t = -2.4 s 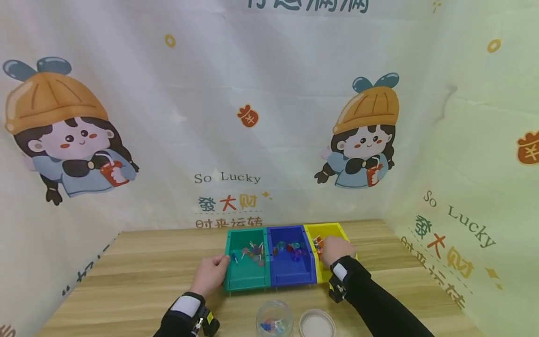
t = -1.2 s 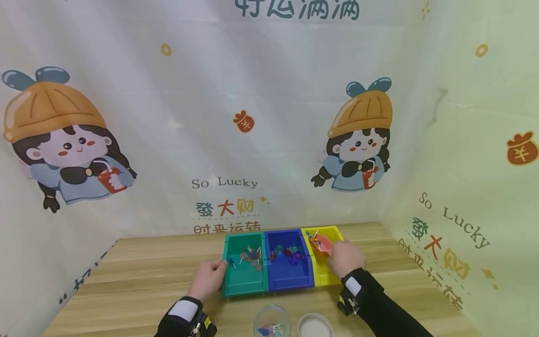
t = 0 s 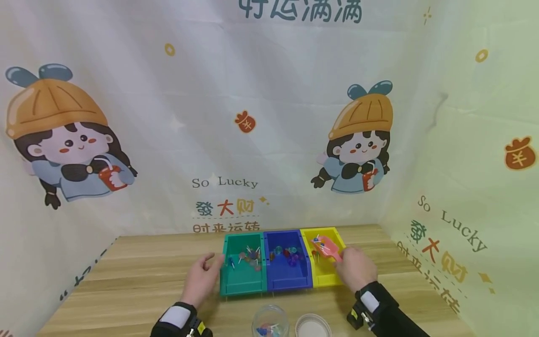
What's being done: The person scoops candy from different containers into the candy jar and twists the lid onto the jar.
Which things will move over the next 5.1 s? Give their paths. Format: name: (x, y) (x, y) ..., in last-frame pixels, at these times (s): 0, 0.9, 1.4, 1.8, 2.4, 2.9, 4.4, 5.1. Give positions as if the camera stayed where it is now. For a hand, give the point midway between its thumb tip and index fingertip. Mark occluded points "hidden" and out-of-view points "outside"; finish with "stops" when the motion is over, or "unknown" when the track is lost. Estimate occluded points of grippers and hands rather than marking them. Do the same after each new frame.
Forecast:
pink plastic scoop: (329, 247) (334, 247) (334, 247) (327, 250) (312, 260) (305, 273) (289, 303) (286, 303)
bunch of small multicolored lollipops: (321, 242) (324, 241) (323, 243) (316, 245) (298, 256) (291, 271) (268, 322) (268, 322)
left hand: (215, 247) (218, 251) (229, 263) (244, 281) (263, 307) stops
right hand: (328, 256) (335, 253) (337, 254) (331, 257) (321, 268) (315, 278) (297, 290) (295, 292)

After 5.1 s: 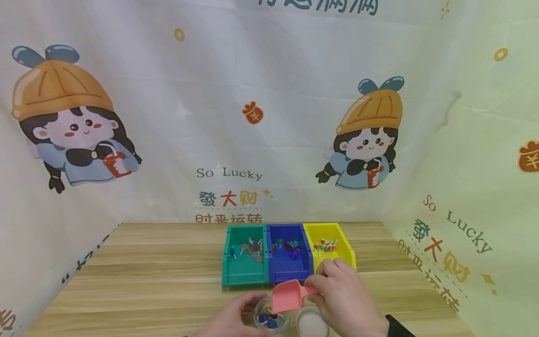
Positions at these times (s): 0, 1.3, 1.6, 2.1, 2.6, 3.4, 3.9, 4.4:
pink plastic scoop: (289, 296) (274, 268) (272, 263) (263, 264) (253, 265) (246, 265) hidden hidden
left hand: (265, 301) (224, 243) (220, 239) (221, 241) stops
right hand: (298, 285) (284, 266) (280, 261) (268, 260) (257, 254) (244, 255) (241, 252) (241, 246)

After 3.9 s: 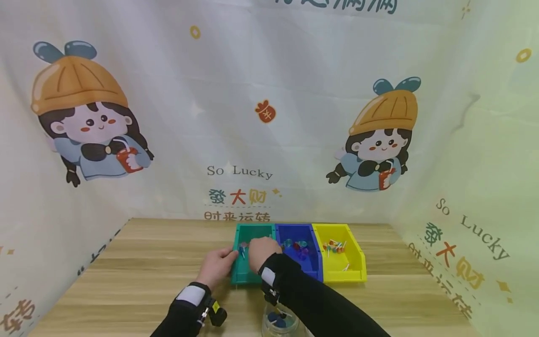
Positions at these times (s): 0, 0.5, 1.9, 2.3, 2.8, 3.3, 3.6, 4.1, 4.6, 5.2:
pink plastic scoop: hidden hidden (250, 244) (252, 240) (255, 238) (260, 237) (265, 235) (274, 237) (288, 241) (305, 241)
bunch of orange and purple lollipops: hidden hidden (246, 240) (248, 236) (254, 236) (258, 235) (263, 234) (273, 236) (286, 240) (302, 240)
right hand: (250, 250) (250, 245) (253, 244) (256, 247) (259, 249) (265, 245) (272, 242) (282, 243) (297, 245) (314, 245)

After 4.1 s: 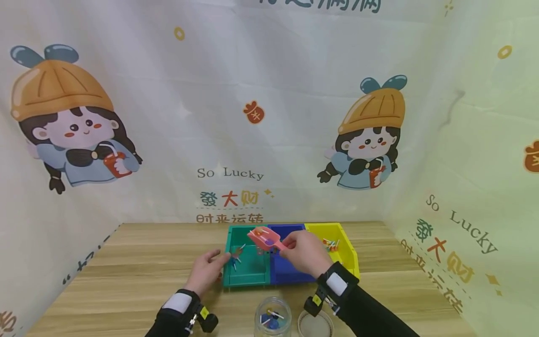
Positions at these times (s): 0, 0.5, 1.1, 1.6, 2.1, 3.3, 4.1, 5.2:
pink plastic scoop: (266, 239) (280, 242) (296, 242) (308, 246) (311, 255) (306, 279) (299, 300) (297, 301)
bunch of orange and purple lollipops: (264, 238) (278, 241) (293, 241) (304, 245) (307, 253) (301, 277) (294, 304) (271, 318)
left hand: (222, 245) (219, 241) (226, 238) (235, 251) (253, 275) (269, 305) stops
right hand: (274, 245) (288, 246) (306, 245) (318, 250) (322, 259) (319, 274) (305, 288) (303, 289)

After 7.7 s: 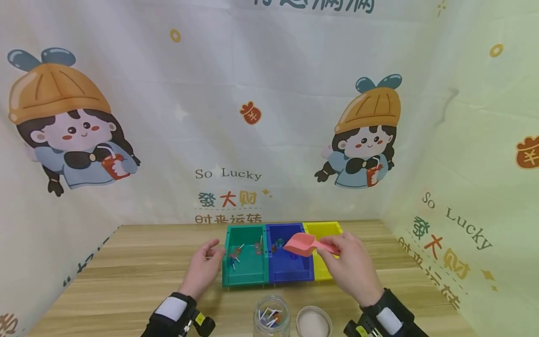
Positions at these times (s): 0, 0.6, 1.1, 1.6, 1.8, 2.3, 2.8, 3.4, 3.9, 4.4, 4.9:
pink plastic scoop: (302, 244) (299, 258) (292, 263) (287, 253) (284, 250) (281, 249) (279, 248) (282, 243) (284, 239) (287, 237) (293, 234)
bunch of red and purple round candies: hidden hidden hidden hidden hidden (279, 246) (278, 246) (280, 241) (280, 235) (283, 233) (288, 230)
left hand: (219, 238) (224, 243) (226, 247) (225, 247) (225, 247) (225, 245) (226, 246) (225, 245) (226, 246) (222, 244) (216, 239)
right hand: (308, 241) (298, 248) (286, 258) (284, 250) (282, 247) (281, 247) (280, 249) (284, 249) (285, 249) (288, 248) (295, 243)

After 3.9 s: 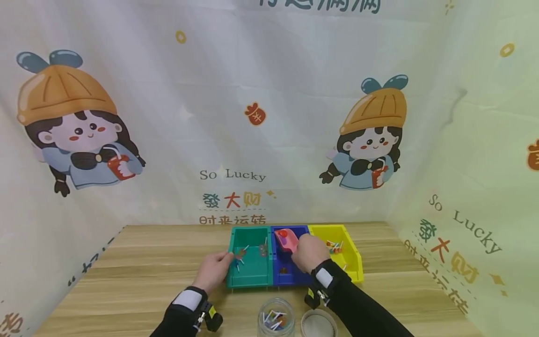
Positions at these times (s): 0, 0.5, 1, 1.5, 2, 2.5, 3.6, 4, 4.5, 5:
pink plastic scoop: (288, 241) (292, 238) (298, 236) (303, 239) (309, 240) (312, 246) (304, 291) (300, 298) stops
bunch of red and purple round candies: (284, 237) (287, 234) (292, 231) (296, 233) (301, 233) (302, 240) (293, 294) (295, 308) (275, 321) (275, 321)
left hand: (230, 247) (226, 246) (220, 240) (221, 245) (230, 257) (244, 276) (269, 307) (270, 307) (270, 308) (267, 302)
right hand: (290, 250) (292, 249) (300, 245) (306, 247) (314, 248) (318, 254) (312, 287) (303, 291) stops

